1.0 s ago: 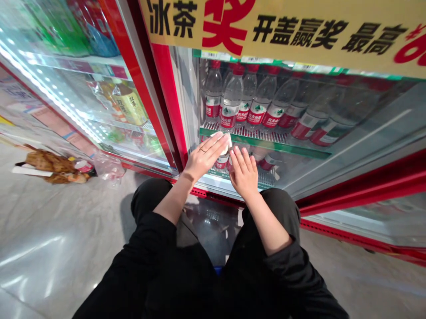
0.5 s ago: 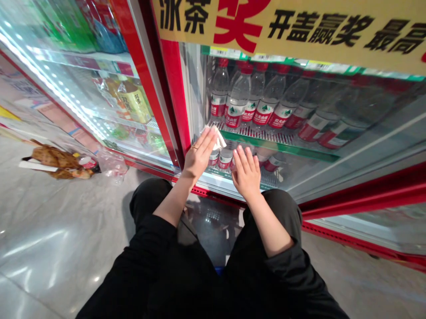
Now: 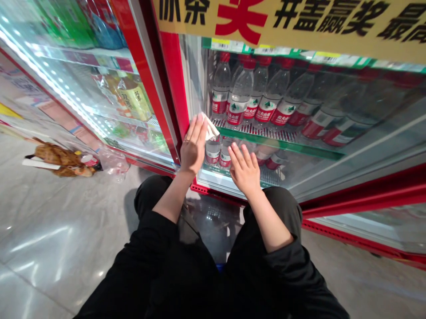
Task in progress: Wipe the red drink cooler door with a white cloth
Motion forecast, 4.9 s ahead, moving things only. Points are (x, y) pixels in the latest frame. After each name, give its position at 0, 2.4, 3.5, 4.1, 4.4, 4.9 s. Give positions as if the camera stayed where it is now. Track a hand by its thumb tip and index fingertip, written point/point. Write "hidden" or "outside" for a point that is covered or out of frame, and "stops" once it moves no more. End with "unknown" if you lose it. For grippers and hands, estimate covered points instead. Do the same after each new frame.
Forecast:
white cloth: (208, 128) (194, 135) (201, 139) (220, 146) (205, 139) (205, 140)
left hand: (200, 138)/(206, 122) (195, 146)/(188, 128) (200, 151)/(196, 133) (210, 154)/(220, 138) (200, 148)/(204, 131) (201, 150)/(205, 133)
right hand: (235, 165)/(226, 149) (228, 168)/(220, 151) (231, 169)/(225, 151) (236, 171)/(230, 152) (239, 172)/(234, 153) (238, 174)/(232, 155)

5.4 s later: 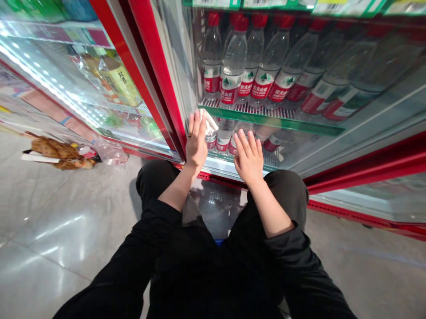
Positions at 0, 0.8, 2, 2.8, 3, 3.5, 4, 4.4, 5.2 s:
white cloth: (207, 123) (220, 115) (251, 127) (259, 121) (266, 131) (284, 130) (289, 133) (299, 131) (350, 134)
left hand: (200, 134)/(206, 115) (209, 124)/(220, 109) (236, 136)/(253, 119) (239, 133)/(263, 113) (248, 140)/(271, 120) (261, 140)/(292, 123) (267, 145)/(298, 127) (273, 143)/(308, 125) (316, 150)/(365, 130)
right hand: (239, 155)/(231, 136) (248, 156)/(242, 135) (267, 159)/(266, 137) (274, 162)/(273, 137) (277, 162)/(278, 137) (287, 165)/(290, 140) (290, 167)/(295, 142) (302, 170)/(310, 144) (321, 178)/(342, 152)

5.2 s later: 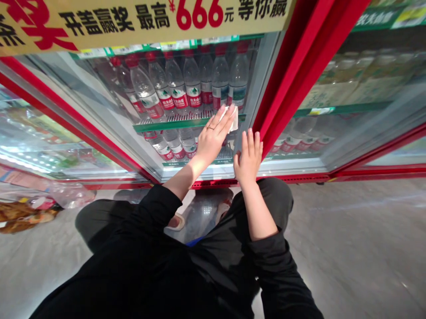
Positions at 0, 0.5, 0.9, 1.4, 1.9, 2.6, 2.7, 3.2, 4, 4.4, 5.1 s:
white cloth: (231, 118) (238, 118) (244, 124) (245, 126) (248, 128) (254, 122) (250, 129) (247, 129) (231, 126) (223, 134) (219, 128)
left hand: (221, 135)/(235, 114) (227, 133)/(243, 111) (234, 136)/(251, 120) (236, 135)/(247, 128) (236, 137)/(251, 130) (245, 130)/(258, 125) (240, 137)/(252, 136) (237, 137)/(248, 135) (221, 135)/(237, 127) (213, 141)/(229, 134) (209, 139)/(223, 130)
right hand: (239, 155)/(241, 132) (243, 156)/(247, 131) (243, 154)/(248, 129) (246, 153)/(249, 131) (249, 152)/(255, 129) (249, 154)/(256, 129) (249, 154)/(256, 129) (248, 155)/(254, 130) (243, 155)/(247, 132) (241, 155)/(244, 132) (237, 156)/(240, 133)

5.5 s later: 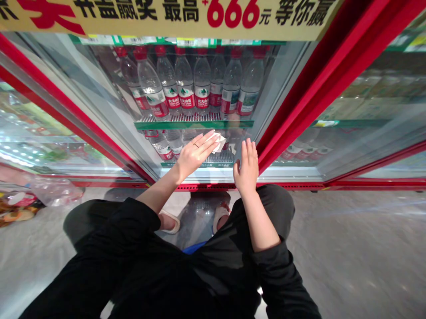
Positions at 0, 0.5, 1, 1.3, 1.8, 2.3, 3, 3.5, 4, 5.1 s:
white cloth: (218, 143) (209, 143) (203, 143) (209, 137) (203, 136) (195, 135) (184, 140) (183, 138) (175, 138) (165, 141)
left hand: (208, 149)/(223, 143) (199, 150)/(214, 144) (193, 150)/(207, 142) (198, 146)/(212, 136) (190, 146)/(205, 136) (184, 144)/(199, 133) (173, 149)/(186, 138) (172, 148)/(184, 139) (166, 146)/(178, 136) (155, 148)/(168, 137)
right hand: (239, 162)/(241, 140) (235, 161)/(234, 140) (228, 163)/(225, 141) (225, 162)/(221, 142) (220, 162)/(215, 142) (212, 161)/(206, 142) (204, 161)/(196, 141) (200, 163)/(189, 143) (199, 161)/(186, 141) (187, 156)/(170, 144)

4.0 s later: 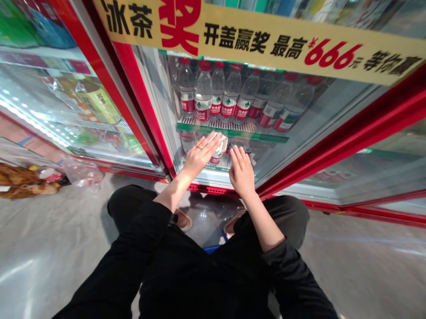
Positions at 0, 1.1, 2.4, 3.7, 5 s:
white cloth: (220, 144) (207, 144) (202, 137) (191, 145) (165, 126)
left hand: (210, 150)/(222, 142) (198, 150)/(210, 141) (195, 147)/(198, 131) (183, 153)/(189, 139) (161, 138)/(155, 119)
right hand: (235, 167)/(230, 148) (223, 161)/(210, 147) (214, 164)/(202, 149) (214, 164)/(203, 147) (206, 164)/(194, 149)

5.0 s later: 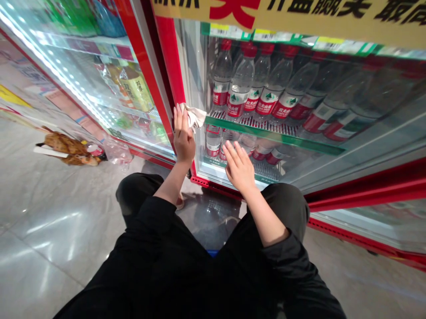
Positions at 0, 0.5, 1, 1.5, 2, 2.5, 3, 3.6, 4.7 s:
white cloth: (193, 117) (195, 118) (203, 127) (206, 128) (209, 138) (202, 136) (191, 136) (202, 140) (216, 146)
left hand: (187, 129)/(184, 109) (186, 130)/(188, 110) (196, 137)/(198, 119) (201, 137)/(203, 120) (205, 144)/(208, 133) (196, 144)/(197, 129) (192, 144)/(188, 129) (203, 147)/(196, 133) (212, 153)/(215, 144)
right hand: (229, 164)/(219, 146) (229, 166)/(219, 147) (230, 165)/(220, 147) (233, 164)/(225, 145) stops

